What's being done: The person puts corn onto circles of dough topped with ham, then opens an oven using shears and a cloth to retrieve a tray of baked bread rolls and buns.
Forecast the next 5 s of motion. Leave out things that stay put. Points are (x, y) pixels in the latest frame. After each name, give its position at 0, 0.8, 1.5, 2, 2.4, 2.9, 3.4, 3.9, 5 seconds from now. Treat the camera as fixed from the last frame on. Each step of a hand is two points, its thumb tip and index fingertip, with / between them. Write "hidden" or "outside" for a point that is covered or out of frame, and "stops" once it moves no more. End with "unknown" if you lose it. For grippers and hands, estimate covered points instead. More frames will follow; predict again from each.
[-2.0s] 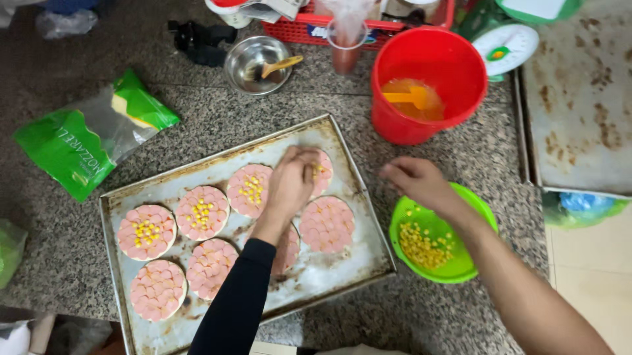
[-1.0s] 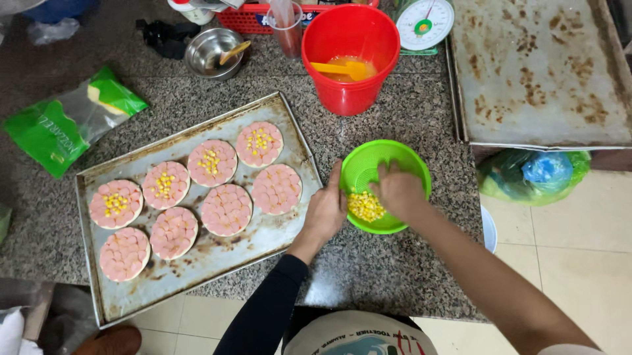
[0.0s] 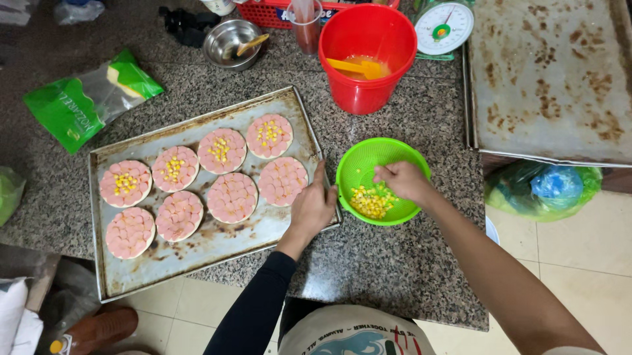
handful of corn kernels: hidden (240, 190) (133, 229) (134, 229) (131, 237) (130, 236) (120, 235) (123, 234) (126, 233)
left hand: (334, 188)/(317, 159) (233, 200)/(220, 179) (115, 232)/(115, 222) (108, 230)/(112, 216) (106, 234)/(109, 224) (103, 234)/(109, 220) (99, 235)/(102, 218) (102, 240)/(104, 228) (98, 255)/(103, 243)
right hand: (379, 173)/(377, 180) (243, 166)/(233, 172) (149, 222)/(150, 221) (146, 218)/(142, 218) (145, 224)/(141, 224) (141, 218)/(140, 217) (142, 220)/(136, 219) (126, 220)/(138, 221) (136, 221)/(139, 220)

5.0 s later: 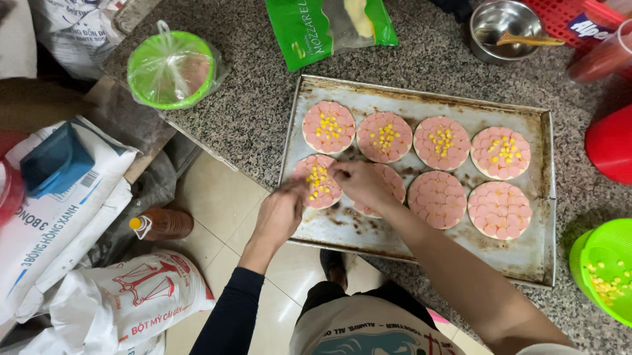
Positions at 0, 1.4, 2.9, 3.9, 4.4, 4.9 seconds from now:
green plastic colander: (607, 270) (607, 270) (629, 270) outside stops
handful of corn kernels: hidden hidden hidden (449, 201) (389, 182) (382, 193)
left hand: (300, 197)/(307, 186) (597, 256)/(585, 218) (597, 259)/(572, 227) (462, 212)/(459, 191) (393, 189)/(389, 173) (373, 189)/(377, 182)
right hand: (334, 175)/(331, 174) (620, 246)/(601, 244) (606, 246)/(590, 259) (437, 184)/(427, 186) (389, 171)/(375, 175) (389, 192)/(384, 188)

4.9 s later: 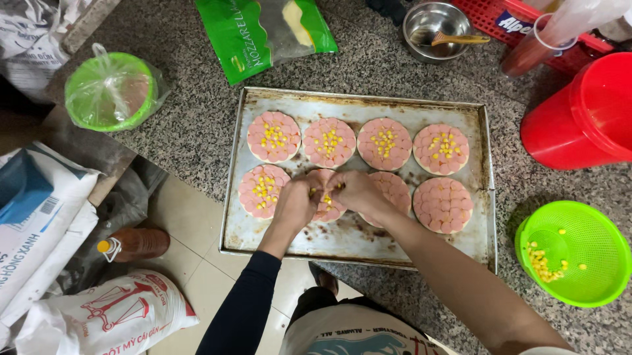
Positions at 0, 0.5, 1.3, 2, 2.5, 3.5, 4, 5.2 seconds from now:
left hand: (317, 194)/(320, 187) (306, 191)/(313, 182) (301, 191)/(305, 180) (310, 184)/(313, 177) (317, 208)/(322, 202) (525, 240)/(499, 211) (509, 248)/(499, 229) (510, 243)/(497, 213)
right hand: (334, 195)/(330, 192) (330, 185)/(327, 182) (330, 199)/(323, 194) (338, 182)/(334, 179) (343, 180)/(338, 179) (556, 224)/(550, 225) (509, 253)/(506, 250) (539, 227)/(528, 238)

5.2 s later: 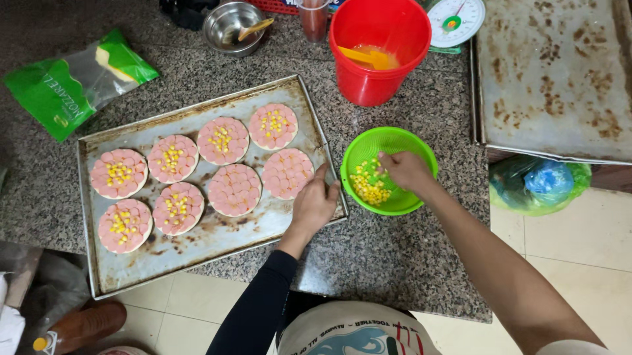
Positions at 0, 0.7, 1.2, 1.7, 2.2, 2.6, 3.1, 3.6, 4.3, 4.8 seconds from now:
handful of corn kernels: hidden (263, 182) (239, 192) (231, 185) stops
left hand: (336, 183)/(324, 161) (263, 190)/(253, 173) (229, 191)/(231, 185) (216, 184)/(220, 171) (212, 191)/(215, 177) (211, 188)/(213, 175) (213, 195)/(216, 183) (231, 177)/(236, 166) (350, 180)/(343, 165) (354, 181)/(346, 164)
right hand: (381, 158)/(382, 172) (261, 164)/(253, 168) (245, 191)/(243, 192) (244, 184)/(237, 176) (255, 185)/(245, 183) (248, 173)/(236, 172) (255, 165)/(245, 164) (336, 142)/(328, 141) (358, 187)/(354, 184) (357, 188)/(365, 182)

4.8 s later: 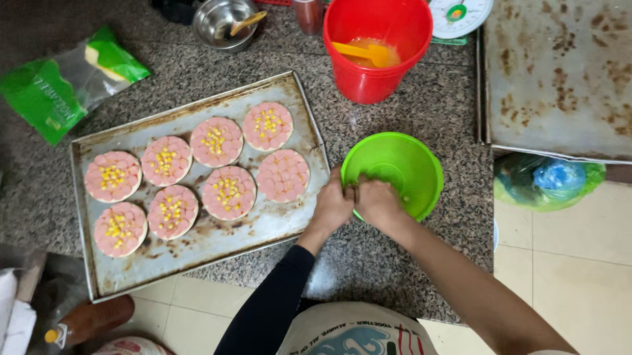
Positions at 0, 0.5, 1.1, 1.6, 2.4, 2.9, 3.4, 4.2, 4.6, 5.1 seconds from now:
handful of corn kernels: hidden hidden (355, 164) (292, 171) (284, 177) (285, 175) (278, 175) stops
left hand: (350, 184)/(342, 166) (349, 184)/(337, 164) (334, 168)/(326, 146) (282, 175)/(284, 163) (268, 167)/(273, 157) (272, 167)/(278, 158) (258, 171)/(262, 162) (255, 163)/(261, 157) (251, 161)/(253, 159) (265, 173)/(265, 172)
right hand: (354, 190)/(363, 183) (375, 163)/(374, 174) (355, 140)/(342, 156) (296, 161)/(288, 163) (296, 170)/(291, 159) (298, 168)/(291, 161) (291, 170)/(288, 165) (294, 171)/(284, 168) (303, 167)/(297, 160) (287, 167)/(285, 164)

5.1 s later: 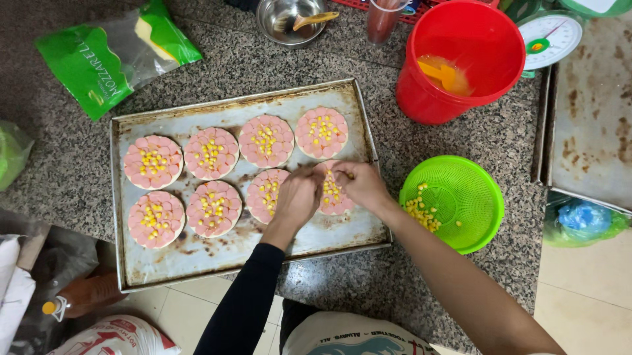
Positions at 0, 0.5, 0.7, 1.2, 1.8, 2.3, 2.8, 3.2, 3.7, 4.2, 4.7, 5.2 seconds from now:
green plastic colander: (452, 204) (452, 204) (452, 204) (452, 204) (426, 174) (225, 131) (124, 144) (116, 135) hidden hidden hidden hidden
green bowl of ham wrapped in a plastic bag: (10, 155) (10, 155) (10, 155) (10, 155) (10, 155) (10, 155) (15, 154) outside (121, 149) (46, 332) outside (319, 269)
left hand: (319, 183)/(320, 182) (319, 185)/(324, 179) (346, 196)/(352, 186) (370, 204)/(373, 197) (358, 198)/(355, 180) (87, 209)/(68, 195) outside/(17, 184) outside (15, 192)/(6, 163) outside outside outside
right hand: (337, 178)/(334, 174) (368, 171)/(360, 162) (367, 180)/(358, 180) (464, 195)/(455, 193) (467, 197)/(467, 175) (269, 148)/(271, 127) (158, 148)/(167, 131) (143, 145)/(163, 115) (129, 145)/(132, 148) outside/(29, 323) outside (361, 327)/(365, 296)

